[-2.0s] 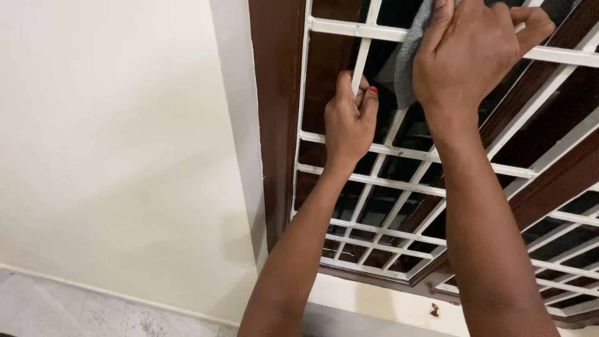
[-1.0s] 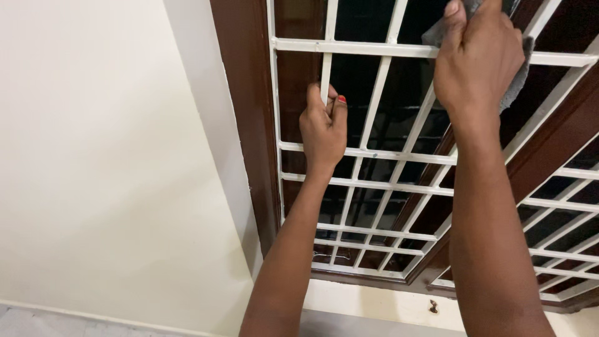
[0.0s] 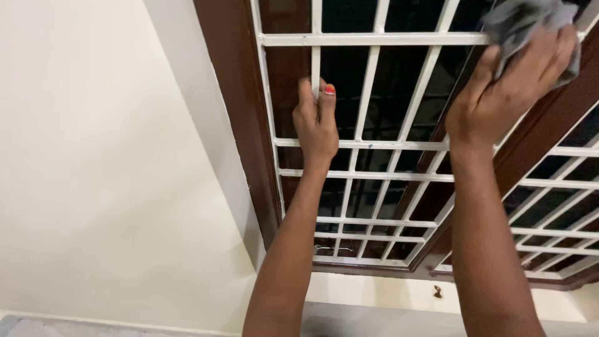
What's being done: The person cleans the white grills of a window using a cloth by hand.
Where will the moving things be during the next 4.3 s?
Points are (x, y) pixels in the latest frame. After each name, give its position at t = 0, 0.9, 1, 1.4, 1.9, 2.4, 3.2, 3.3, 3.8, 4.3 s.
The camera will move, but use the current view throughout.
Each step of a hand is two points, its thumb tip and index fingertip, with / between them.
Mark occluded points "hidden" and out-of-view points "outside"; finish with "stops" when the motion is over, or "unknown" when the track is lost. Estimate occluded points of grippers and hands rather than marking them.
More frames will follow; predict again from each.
grey cloth: (524, 26) (489, 64) (525, 80) (490, 70) (468, 89) (418, 116) (392, 123) (391, 128) (349, 100) (358, 115)
left hand: (327, 88)/(329, 95) (276, 91)/(330, 89) (279, 89)/(330, 88) (288, 92)/(326, 91) (293, 90)/(325, 89) (306, 98)/(324, 96) (308, 100)/(325, 95) (308, 99)/(327, 95) (308, 101)/(328, 96) (308, 96)/(327, 95)
right hand: (479, 54)/(495, 27) (530, 47)/(520, 46) (565, 70)/(550, 60) (492, 88)/(521, 62) (461, 98)/(465, 89) (387, 130)/(418, 102) (364, 146)/(389, 125) (344, 141)/(375, 114) (358, 83)/(361, 85) (351, 127)/(369, 123)

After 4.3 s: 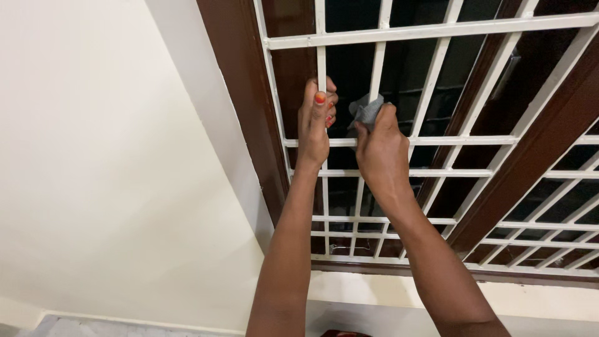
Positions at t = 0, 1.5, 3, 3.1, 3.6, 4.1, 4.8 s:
grey cloth: (367, 110) (310, 189) (341, 139) (342, 139) (335, 91) (335, 111) (231, 50)
left hand: (315, 94)/(335, 93) (262, 161)/(280, 151) (320, 107)/(311, 111) (321, 108)/(311, 110) (307, 59)/(298, 61) (317, 90)/(301, 88) (260, 60)/(247, 71)
right hand: (360, 123)/(378, 118) (450, 85)/(447, 79) (455, 65)/(457, 70) (455, 65)/(458, 71) (433, 79)/(446, 76) (436, 76)/(450, 63) (428, 75)/(442, 64)

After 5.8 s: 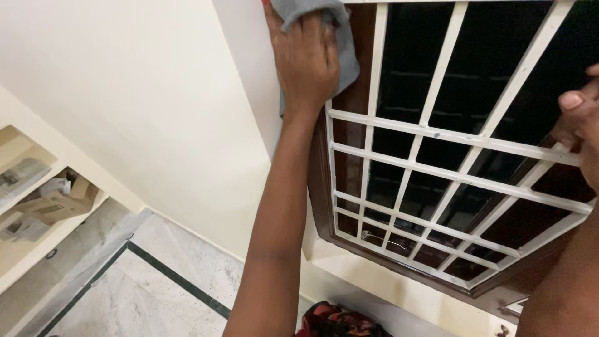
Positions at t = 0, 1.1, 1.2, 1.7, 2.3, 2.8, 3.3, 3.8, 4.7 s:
grey cloth: (335, 37) (388, 58) (406, 74) (397, 103) (399, 124) (395, 110) (499, 144) (472, 181) (469, 159)
left hand: (329, 36)/(318, 14) (378, 68)/(369, 44) (379, 43)/(371, 24) (387, 58)/(389, 84) (394, 114)/(379, 111) (376, 125)/(372, 107) (502, 78)/(470, 56) (460, 134)/(443, 132) (464, 124)/(448, 112)
right hand: (557, 97)/(572, 84) (556, 96)/(594, 85) (558, 102)/(596, 92) (555, 117)/(586, 109) (575, 124)/(587, 120) (594, 129)/outside (591, 123)/outside outside outside

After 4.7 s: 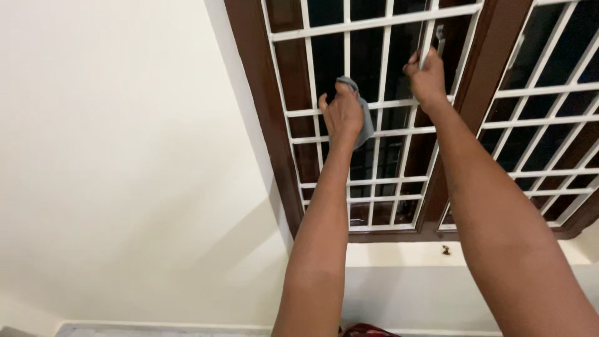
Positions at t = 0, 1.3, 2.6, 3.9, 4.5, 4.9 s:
grey cloth: (363, 114) (307, 91) (332, 86) (290, 142) (320, 166) (298, 145)
left hand: (351, 95)/(340, 94) (295, 69)/(307, 85) (313, 59)/(309, 64) (288, 140)/(278, 129) (293, 144)/(301, 143) (318, 125)/(306, 98)

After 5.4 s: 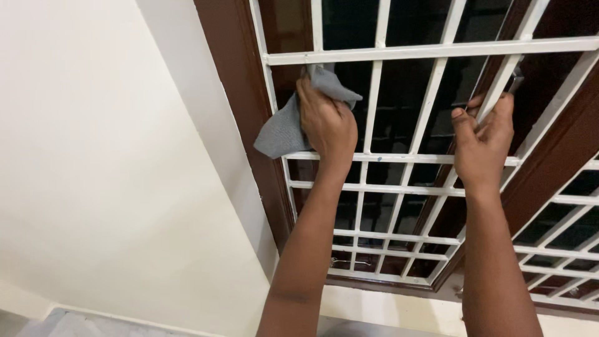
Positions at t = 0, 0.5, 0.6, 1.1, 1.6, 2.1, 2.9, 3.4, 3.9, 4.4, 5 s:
grey cloth: (296, 118) (321, 132) (325, 118) (331, 113) (359, 120) (391, 127) (397, 134) (378, 165) (458, 96) (440, 122) (450, 91)
left hand: (330, 94)/(314, 73) (320, 140)/(311, 129) (326, 125)/(310, 107) (327, 104)/(331, 107) (401, 114)/(371, 85) (385, 118)/(374, 133) (385, 109)/(373, 114) (401, 191)/(397, 176) (450, 80)/(446, 68) (430, 98)/(425, 105) (438, 81)/(421, 79)
right hand: (456, 108)/(473, 108) (456, 112)/(473, 112) (456, 113)/(472, 111) (460, 108)/(478, 107) (462, 113)/(483, 108) (462, 111)/(481, 110) (463, 111)/(479, 113) (466, 108)/(484, 107) (455, 124)/(472, 107) (474, 105)/(466, 111) (452, 115)/(463, 112)

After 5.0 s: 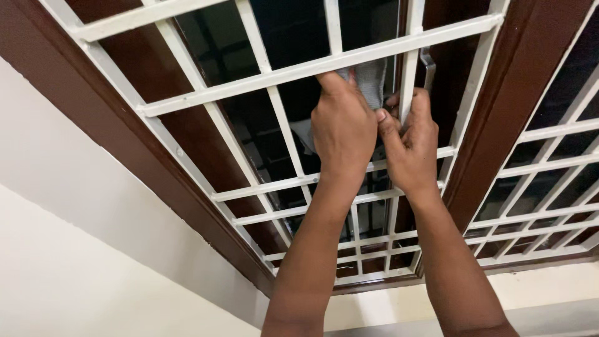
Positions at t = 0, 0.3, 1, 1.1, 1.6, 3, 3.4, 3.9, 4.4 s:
grey cloth: (370, 84) (366, 100) (314, 156) (306, 155) (482, 142) (303, 176) (512, 142) (488, 111) (419, 156)
left hand: (354, 76)/(338, 76) (360, 99)/(341, 100) (357, 143)/(350, 148) (358, 165)/(351, 163) (229, 192)/(207, 159) (216, 151)/(177, 118) (246, 115)/(227, 108) (262, 124)/(228, 101) (265, 121)/(232, 103)
right hand: (378, 109)/(391, 103) (377, 98)/(396, 89) (385, 103)/(408, 90) (383, 121)/(419, 92) (492, 180)/(519, 134) (278, 199)/(269, 192) (456, 151)/(462, 143) (490, 120)/(550, 79) (407, 174)/(443, 146)

